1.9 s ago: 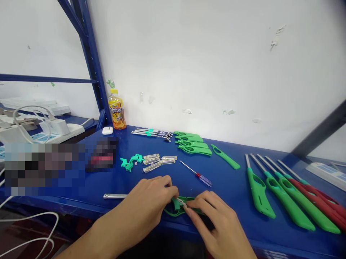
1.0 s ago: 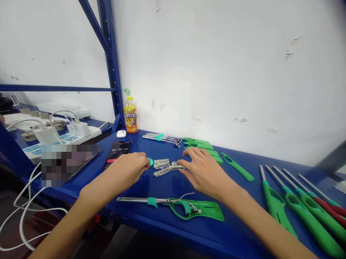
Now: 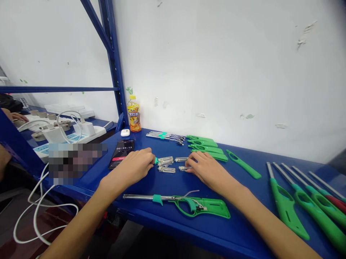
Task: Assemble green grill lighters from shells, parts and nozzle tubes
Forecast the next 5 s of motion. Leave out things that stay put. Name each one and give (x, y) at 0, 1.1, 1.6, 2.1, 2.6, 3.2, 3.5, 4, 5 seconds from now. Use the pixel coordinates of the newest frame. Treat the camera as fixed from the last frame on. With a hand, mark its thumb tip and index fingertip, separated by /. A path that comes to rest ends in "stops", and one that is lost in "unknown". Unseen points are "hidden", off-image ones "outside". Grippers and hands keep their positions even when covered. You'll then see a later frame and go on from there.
clear lighter gas tank: (185, 168) (194, 162) (191, 163) (203, 172) (201, 173) (201, 173) (200, 173) (189, 174) (219, 192)
left hand: (149, 164)/(150, 167) (148, 164)/(147, 169) (167, 169)/(166, 175) (181, 166)/(192, 170) (188, 168)/(188, 171) (191, 167)/(188, 163) (193, 166)/(185, 163) (188, 171)/(173, 178) (191, 190)/(200, 179)
right hand: (188, 167)/(188, 168) (194, 161)/(190, 163) (194, 167)/(189, 162) (201, 174)/(198, 173) (197, 176)/(195, 176) (197, 175)/(194, 174) (197, 175)/(195, 176) (196, 174)/(197, 185) (218, 193)/(214, 197)

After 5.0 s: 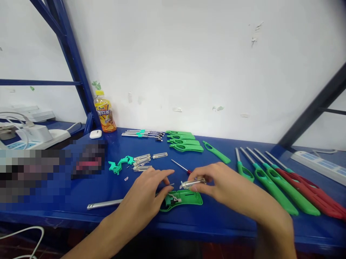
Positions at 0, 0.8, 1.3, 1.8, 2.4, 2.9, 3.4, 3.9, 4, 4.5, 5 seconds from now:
clear lighter gas tank: (192, 183) (187, 182) (185, 182) (184, 181) (183, 181) (183, 181) (183, 181) (183, 181) (182, 181) (182, 182) (185, 180)
left hand: (168, 186)/(176, 173) (168, 182)/(174, 188) (166, 181)/(170, 186) (166, 181)/(170, 187) (166, 180)/(170, 184) (165, 179)/(166, 186) (164, 180)/(167, 188) (164, 179)/(167, 187) (164, 180)/(167, 187) (163, 182)/(166, 191) (165, 183)/(169, 187)
right hand: (191, 185)/(188, 189) (185, 183)/(182, 188) (184, 183)/(180, 186) (184, 184)/(180, 186) (184, 182)/(180, 185) (183, 185)/(179, 186) (183, 183)/(181, 188) (183, 183)/(179, 188) (183, 183)/(180, 189) (182, 183)/(179, 189) (184, 181)/(181, 188)

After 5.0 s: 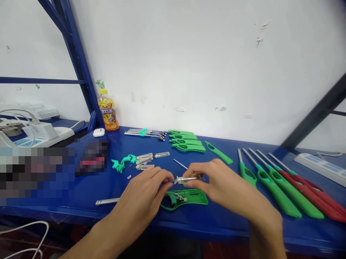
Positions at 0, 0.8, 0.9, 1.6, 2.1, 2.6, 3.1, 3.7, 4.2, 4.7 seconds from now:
open green lighter body with nozzle tube: (174, 199) (174, 198) (174, 198) (172, 198) (171, 197) (173, 193) (174, 195) (174, 193) stops
clear lighter gas tank: (188, 179) (190, 188) (190, 189) (188, 193) (185, 194) (188, 193) (188, 193) (193, 191) stops
left hand: (168, 182)/(172, 185) (148, 189)/(156, 191) (155, 190)/(161, 193) (157, 188)/(163, 196) (156, 186)/(162, 197) (157, 184)/(172, 190) (152, 186)/(178, 193) (156, 186)/(180, 193) (154, 176)/(166, 178) (154, 182)/(158, 190)
right hand: (187, 180)/(184, 187) (188, 188)/(188, 188) (189, 190)/(190, 191) (192, 193)/(190, 196) (191, 196)/(187, 201) (193, 194)/(188, 197) (195, 194)/(188, 199) (207, 154)/(197, 153) (214, 155)/(214, 149) (217, 149)/(217, 142)

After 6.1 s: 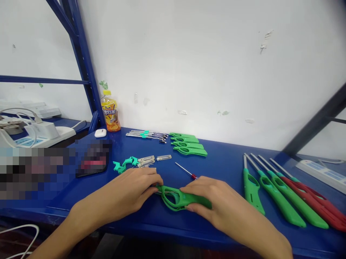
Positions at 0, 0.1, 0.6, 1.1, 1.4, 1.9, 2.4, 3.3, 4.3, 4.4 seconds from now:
green lighter cover shell: (187, 197) (187, 198) (185, 200) (214, 170) (193, 180) (189, 189) (190, 188) (209, 179) (185, 203) (185, 203)
left hand: (157, 187)/(163, 191) (157, 188)/(162, 192) (157, 189)/(161, 195) (172, 199)/(177, 193) (169, 194)/(174, 198) (169, 193)/(174, 200) (168, 194)/(171, 200) (171, 197)/(176, 203) (159, 193)/(168, 196) (160, 193)/(168, 196)
right hand: (185, 206)/(177, 198) (184, 206)/(177, 198) (184, 208)/(177, 203) (212, 177)/(202, 155) (195, 186)/(183, 179) (193, 194)/(180, 189) (193, 193)/(183, 189) (212, 171)/(197, 175) (181, 214)/(176, 196) (181, 214)/(176, 196)

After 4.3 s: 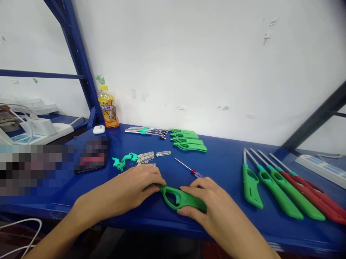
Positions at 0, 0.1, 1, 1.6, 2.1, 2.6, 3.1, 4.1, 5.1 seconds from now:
open green lighter body with nozzle tube: (176, 201) (176, 201) (179, 198) (177, 191) (178, 192) (179, 193) (181, 193) (178, 203) (181, 200)
green lighter cover shell: (184, 198) (185, 198) (187, 195) (185, 187) (185, 188) (186, 190) (187, 190) (186, 201) (208, 176)
left hand: (158, 188)/(167, 191) (159, 188)/(167, 192) (162, 187)/(169, 191) (161, 186)/(165, 189) (162, 188)/(167, 190) (162, 187)/(166, 192) (159, 184)/(166, 193) (160, 190)/(164, 198) (173, 193)/(178, 195)
right hand: (180, 208)/(175, 191) (180, 208)/(175, 191) (187, 204)/(184, 192) (189, 193)/(184, 188) (188, 195)/(186, 191) (187, 196)/(179, 183) (189, 194)/(184, 187) (177, 216)/(178, 195) (210, 176)/(197, 187)

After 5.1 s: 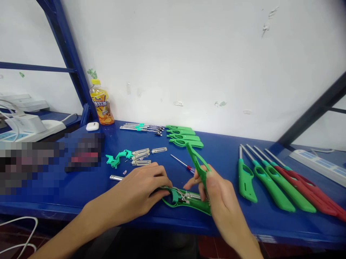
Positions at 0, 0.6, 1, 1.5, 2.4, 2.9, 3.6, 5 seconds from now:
green lighter cover shell: (202, 172) (181, 175) (181, 175) (183, 174) (183, 176) (180, 178) (179, 180) (188, 194)
left hand: (167, 189)/(173, 191) (166, 184)/(170, 190) (166, 184)/(174, 188) (165, 185)/(168, 192) (163, 185)/(167, 191) (162, 184)/(168, 188) (157, 186)/(166, 189) (160, 187)/(167, 177)
right hand: (204, 171)/(191, 183) (181, 181)/(177, 191) (182, 181)/(180, 196) (186, 174)/(180, 192) (185, 175)/(185, 197) (182, 179)/(186, 199) (182, 184)/(187, 202) (187, 197)/(181, 184)

